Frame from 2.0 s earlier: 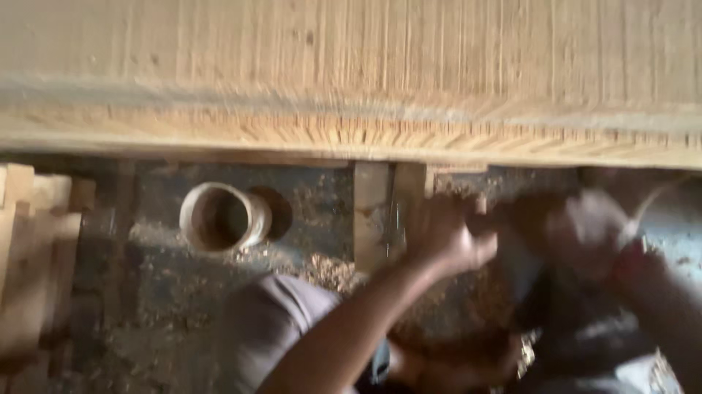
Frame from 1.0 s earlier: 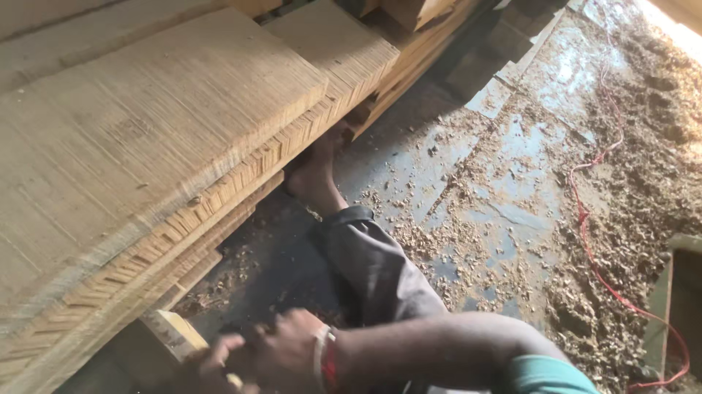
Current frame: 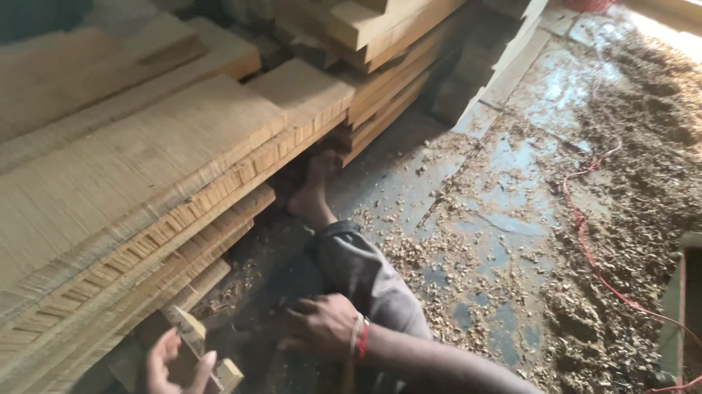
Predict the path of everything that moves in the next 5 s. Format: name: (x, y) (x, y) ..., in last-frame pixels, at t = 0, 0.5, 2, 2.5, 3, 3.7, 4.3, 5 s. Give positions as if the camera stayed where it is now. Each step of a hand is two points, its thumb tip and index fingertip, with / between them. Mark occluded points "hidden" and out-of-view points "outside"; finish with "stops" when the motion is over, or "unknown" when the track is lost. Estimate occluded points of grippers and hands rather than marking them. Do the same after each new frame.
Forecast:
wide chisel with wooden handle: (261, 326) outside (323, 367) (324, 370) (324, 382) (330, 380) outside (232, 331)
left hand: (214, 349)/(182, 326) outside outside/(257, 391) outside outside outside outside (251, 386)/(205, 369)
right hand: (284, 351)/(286, 318) outside (358, 370)/(343, 335) (361, 372)/(347, 334) (362, 377)/(345, 342) (373, 375)/(357, 339) (367, 362)/(365, 384) (269, 321)/(256, 312)

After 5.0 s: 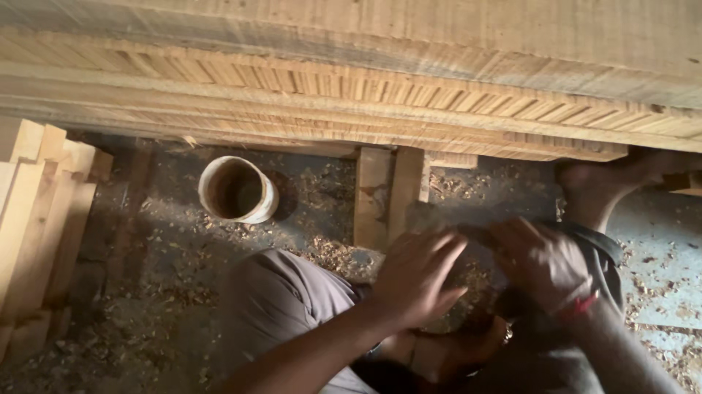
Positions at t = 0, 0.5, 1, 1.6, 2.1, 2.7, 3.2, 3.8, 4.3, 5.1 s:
wide chisel with wooden handle: (480, 233) (467, 215) (474, 198) (467, 224) (467, 230) (478, 196) (476, 201) (473, 184) (473, 194) (453, 228)
left hand: (463, 291)/(459, 241) (473, 221)/(458, 209) (475, 208)/(464, 197) (475, 239)/(465, 215) (475, 242)/(465, 221) (477, 231)/(475, 201) (483, 221)/(480, 194) (475, 202)/(468, 178) (483, 205)/(475, 175) (447, 245)/(451, 215)
right hand: (496, 256)/(494, 237) (479, 228)/(466, 209) (486, 208)/(469, 198) (476, 231)/(460, 216) (477, 236)/(458, 219) (482, 213)/(475, 201) (483, 246)/(471, 228) (487, 193)/(475, 185) (476, 205)/(456, 192) (472, 234)/(465, 226)

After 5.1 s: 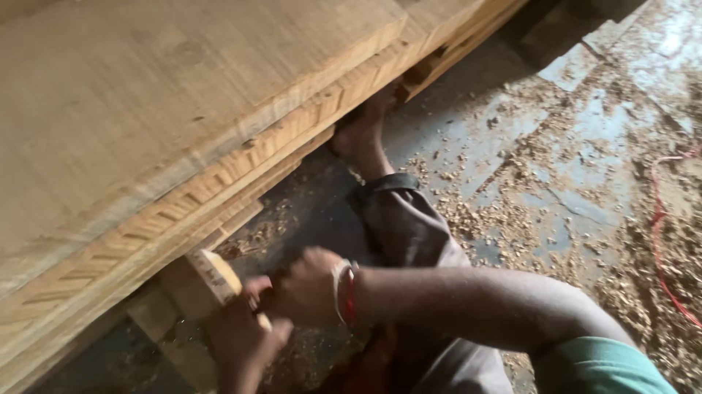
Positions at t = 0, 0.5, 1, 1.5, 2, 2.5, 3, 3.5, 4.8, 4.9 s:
wide chisel with wooden handle: (267, 298) (266, 300) (269, 305) (264, 299) (255, 282) (261, 283) (263, 286) (261, 302) (259, 269) (271, 287)
left hand: (288, 299)/(264, 274) (284, 304)/(263, 275) (289, 305)/(269, 277) (283, 287)/(250, 266) (275, 290)/(251, 269) (277, 295)/(251, 265) (277, 296)/(252, 269) (279, 296)/(260, 281) (280, 278)/(263, 267) (285, 290)/(264, 275)
right hand: (273, 302)/(262, 300) (266, 298)/(246, 294) (269, 306)/(259, 303) (266, 298)/(254, 293) (245, 299)/(240, 280) (258, 278)/(250, 276) (271, 303)/(249, 289) (261, 313)/(245, 311) (264, 288)/(251, 274) (271, 300)/(264, 289)

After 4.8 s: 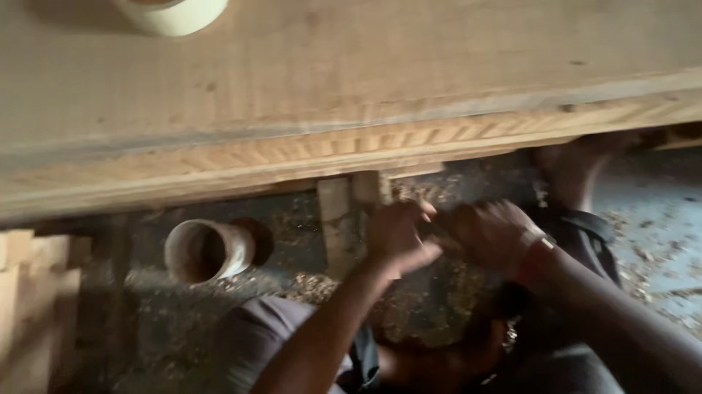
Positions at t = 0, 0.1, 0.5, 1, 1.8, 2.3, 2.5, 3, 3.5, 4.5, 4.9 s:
wide chisel with wooden handle: (434, 228) (434, 249) (427, 223) (425, 223) (416, 190) (420, 199) (426, 236) (412, 203) (425, 235) (402, 211) (403, 206)
left hand: (442, 247)/(431, 228) (440, 259)/(430, 235) (433, 244)/(421, 223) (432, 242)/(421, 219) (426, 222)/(417, 200) (430, 226)/(419, 201) (429, 254)/(420, 231) (405, 226)/(390, 192) (373, 312)/(349, 248) (372, 265)/(346, 220) (378, 259)/(347, 209)
right hand: (438, 246)/(428, 227) (437, 259)/(429, 246) (435, 240)/(435, 225) (434, 241)/(431, 232) (428, 215)/(421, 206) (432, 219)/(423, 211) (438, 244)/(421, 236) (432, 214)/(425, 202) (446, 244)/(435, 227) (403, 224)/(373, 210) (406, 217)/(376, 205)

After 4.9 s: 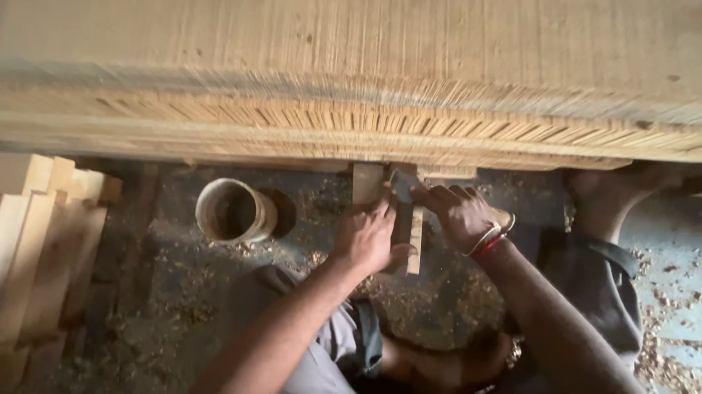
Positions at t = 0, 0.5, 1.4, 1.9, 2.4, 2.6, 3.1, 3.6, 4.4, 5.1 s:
wide chisel with wooden handle: (443, 201) (446, 200) (445, 237) (446, 248) (446, 260) (450, 201) (448, 205) (485, 321) (487, 329) (493, 333)
left hand: (408, 248)/(387, 194) (409, 256)/(388, 200) (399, 276)/(388, 225) (409, 282)/(390, 226) (409, 290)/(390, 234) (410, 239)/(392, 190) (416, 242)/(392, 196) (436, 301)/(424, 278) (436, 282)/(421, 299) (434, 316)/(435, 311)
right hand: (443, 213)/(416, 195) (445, 220)/(422, 198) (430, 242)/(413, 227) (435, 254)/(410, 227) (437, 268)/(409, 235) (449, 219)/(421, 191) (440, 223)/(419, 198) (475, 314)/(457, 305) (468, 333)/(462, 300) (474, 341)/(465, 306)

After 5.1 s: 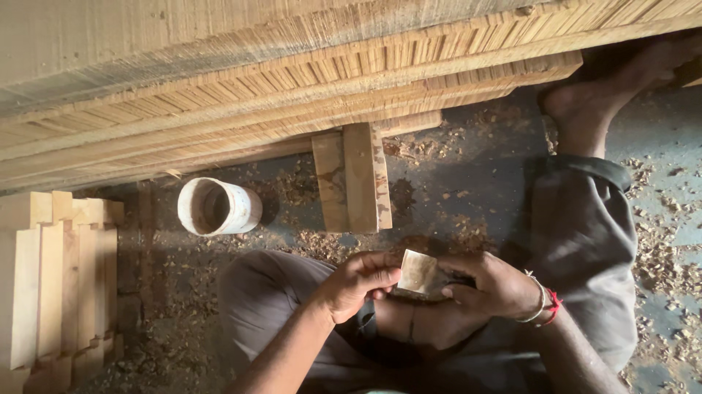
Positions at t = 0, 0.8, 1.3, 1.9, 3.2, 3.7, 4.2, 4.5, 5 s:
wide chisel with wooden handle: (463, 281) (466, 285) (464, 285) (462, 289) (415, 220) (392, 185) (379, 176) (388, 212) (396, 214)
left hand: (396, 274)/(401, 270) (410, 267)/(401, 268) (414, 246)/(399, 266) (402, 267)/(401, 263) (260, 177)/(261, 182) (373, 247)/(351, 195) (377, 257)/(341, 187) (380, 290)/(347, 214) (382, 287)/(352, 213)
right hand: (448, 294)/(436, 261) (446, 280)/(455, 296) (446, 279)/(456, 297) (464, 276)/(467, 284) (404, 225)/(396, 217) (374, 185)/(351, 178) (357, 185)/(347, 174) (368, 201)/(353, 190) (372, 212)/(362, 195)

